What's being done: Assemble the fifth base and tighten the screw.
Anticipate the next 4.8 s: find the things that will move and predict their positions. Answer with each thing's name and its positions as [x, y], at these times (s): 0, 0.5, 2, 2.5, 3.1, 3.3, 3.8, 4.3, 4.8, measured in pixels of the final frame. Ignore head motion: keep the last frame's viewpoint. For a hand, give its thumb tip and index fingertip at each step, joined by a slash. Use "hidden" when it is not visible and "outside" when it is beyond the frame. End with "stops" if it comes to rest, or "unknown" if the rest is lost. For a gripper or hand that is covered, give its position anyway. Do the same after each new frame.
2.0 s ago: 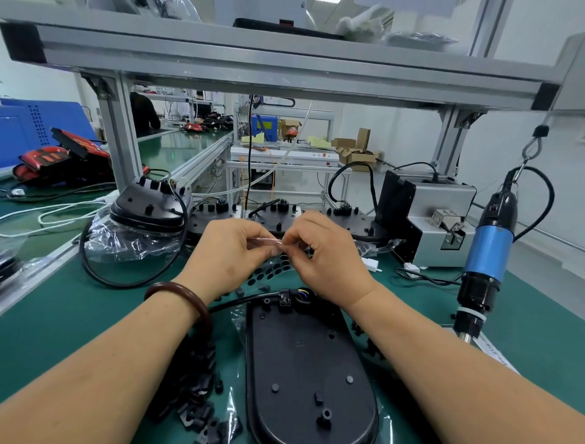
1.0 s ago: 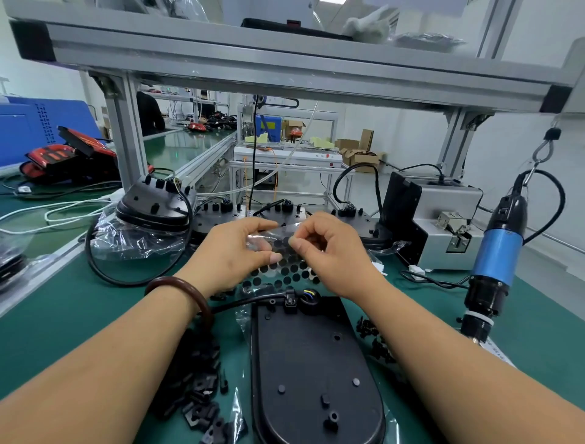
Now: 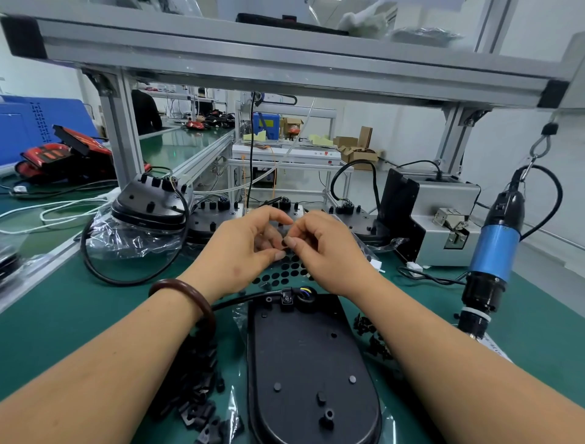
black oval base with cable: [310, 368] [310, 368] [318, 360] [319, 360] [326, 362] [328, 362] [329, 366] [302, 358] [302, 358]
clear sheet of round black pads: [282, 268] [279, 266] [272, 348] stops
small round black pad: [285, 244] [290, 233] [334, 327] [334, 329] hidden hidden hidden hidden hidden
left hand: [284, 254]/[295, 226] [280, 255]/[267, 213] [303, 324]/[300, 314] [303, 324]/[303, 315] [325, 331]/[320, 340] [337, 337]/[317, 345] [340, 337]/[329, 346] [233, 228]/[236, 226] [224, 254]/[219, 248]
right hand: [287, 239]/[290, 242] [287, 233]/[290, 240] [333, 328]/[353, 322] [334, 326]/[360, 327] [334, 298]/[337, 333] [334, 297]/[337, 334] [373, 261]/[372, 281] [364, 261]/[363, 260] [374, 257]/[377, 254]

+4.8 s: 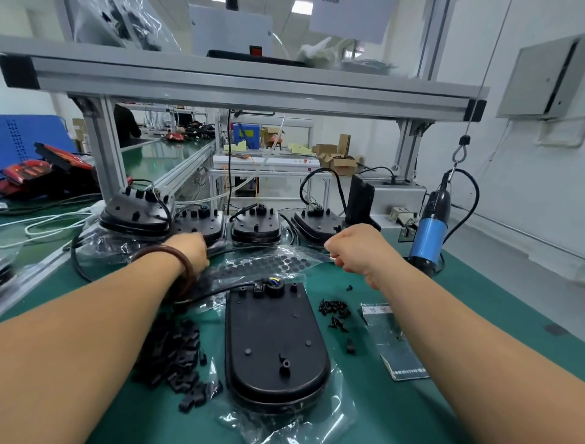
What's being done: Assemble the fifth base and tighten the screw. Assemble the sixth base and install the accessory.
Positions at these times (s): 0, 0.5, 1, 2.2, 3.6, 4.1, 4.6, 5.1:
black oval base with cable: [274, 341] [276, 342] [275, 348] [274, 332] outside outside hidden hidden
black oval base with cable: [136, 212] [136, 212] [136, 212] [136, 212] [136, 212] [136, 212] [144, 201] [149, 212]
left hand: [205, 256]/[201, 251] [208, 170]/[206, 180] [278, 181]/[287, 172] [229, 296]/[244, 289] unknown
right hand: [333, 251]/[338, 249] [328, 227]/[327, 222] [297, 178]/[288, 200] [312, 282]/[300, 270] outside outside [153, 209]/[132, 216] [175, 222]/[186, 220]

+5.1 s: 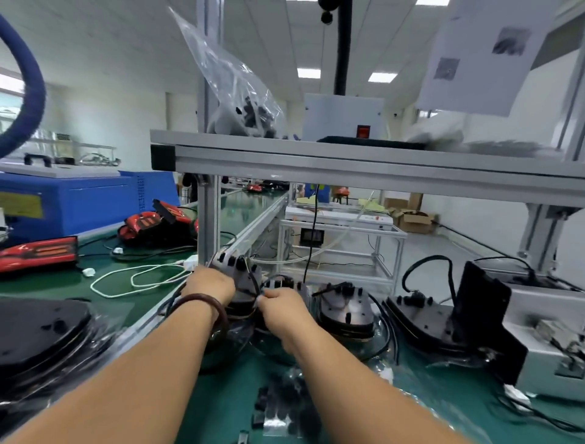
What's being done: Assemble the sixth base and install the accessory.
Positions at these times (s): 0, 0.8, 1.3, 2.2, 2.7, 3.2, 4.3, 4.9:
black oval base with cable: [236, 279] [264, 229] [186, 210] outside outside outside outside outside
left hand: [221, 278]/[210, 279] [259, 228]/[234, 216] [197, 247]/[144, 196] outside/[354, 389] [327, 260]/[349, 269] [364, 269]/[399, 211] [407, 261]/[376, 252] [389, 408]/[330, 422]
right hand: [265, 303]/[274, 299] [257, 323]/[250, 345] [359, 225]/[354, 220] [430, 305]/[417, 309] [407, 288]/[416, 316] [393, 262]/[380, 285] [484, 295]/[479, 327] [484, 303]/[473, 316]

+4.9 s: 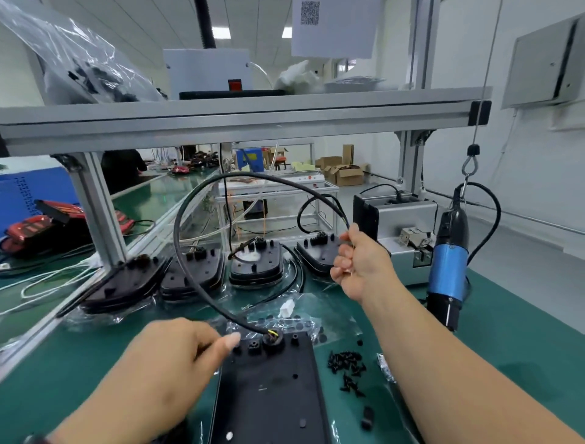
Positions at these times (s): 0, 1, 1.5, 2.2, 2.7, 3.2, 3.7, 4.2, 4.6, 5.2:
black oval base with cable: [270, 395] [271, 396] [277, 405] [276, 405] [277, 414] [281, 423] stops
pile of black plastic clips: [175, 434] [175, 434] [175, 434] [180, 396] [170, 377] [162, 389] [144, 409] stops
small black plastic clip: hidden hidden hidden hidden hidden hidden [219, 309] [220, 292] [223, 288] [234, 294]
left hand: [247, 324]/[207, 353] [286, 318]/[275, 334] [184, 324]/[169, 348] [205, 403]/[150, 330] [206, 394]/[160, 307] [214, 331]/[217, 321] [213, 304]/[216, 297] [212, 276]/[207, 279] [218, 291]/[216, 274] [239, 305]/[238, 291]
right hand: [352, 225]/[342, 237] [309, 249]/[304, 263] [228, 305]/[245, 320] [213, 341]/[227, 355] [218, 354]/[228, 362] [217, 378]/[222, 376] [236, 306]/[232, 308] [231, 294]/[224, 283] [234, 293]/[225, 276] [242, 295]/[241, 294]

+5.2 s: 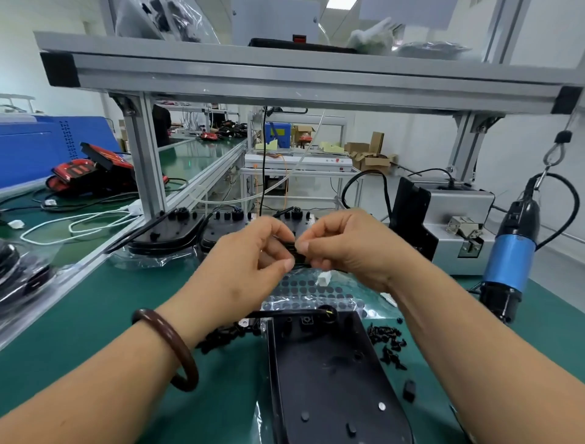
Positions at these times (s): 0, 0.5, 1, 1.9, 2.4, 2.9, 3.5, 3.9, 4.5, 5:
black oval base with cable: [331, 380] [334, 385] [335, 387] [336, 388] [336, 392] [345, 388] [346, 388] [347, 392] stops
small black plastic clip: [296, 249] [309, 303] [310, 301] [303, 302] [310, 309] [319, 325] stops
left hand: [295, 262]/[298, 247] [305, 316]/[299, 321] [298, 312]/[305, 311] [299, 300]/[295, 299] [308, 310]/[308, 305] [313, 313]/[322, 312] [312, 316]/[322, 316] [310, 324]/[320, 318] [326, 332]/[314, 318] [322, 331]/[319, 313]
right hand: [298, 252]/[299, 251] [306, 303]/[308, 301] [304, 293]/[306, 294] [310, 308]/[308, 305] [307, 305]/[316, 308] [380, 278]/[385, 287] [394, 319]/[397, 322] [336, 289]/[342, 289] [316, 315]/[323, 318] [312, 320]/[315, 303]

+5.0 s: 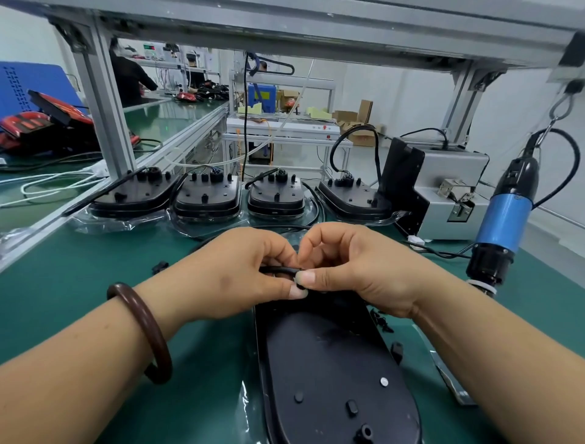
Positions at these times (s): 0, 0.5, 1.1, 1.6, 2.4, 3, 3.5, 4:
black oval base with cable: [333, 362] [337, 357] [340, 365] [349, 371] [345, 372] [346, 373] [342, 367] [340, 362]
left hand: [307, 295]/[304, 276] [286, 286]/[290, 284] [285, 307]/[292, 281] [329, 342]/[313, 253] [330, 336]/[314, 264] [316, 302]/[316, 284] [319, 302]/[318, 281] [322, 306]/[322, 281]
right hand: [297, 285]/[300, 266] [292, 280]/[290, 275] [306, 279]/[303, 280] [310, 279]/[308, 280] [315, 291]/[322, 295] [325, 291]/[313, 293] [451, 174]/[427, 162] [476, 183]/[468, 206]

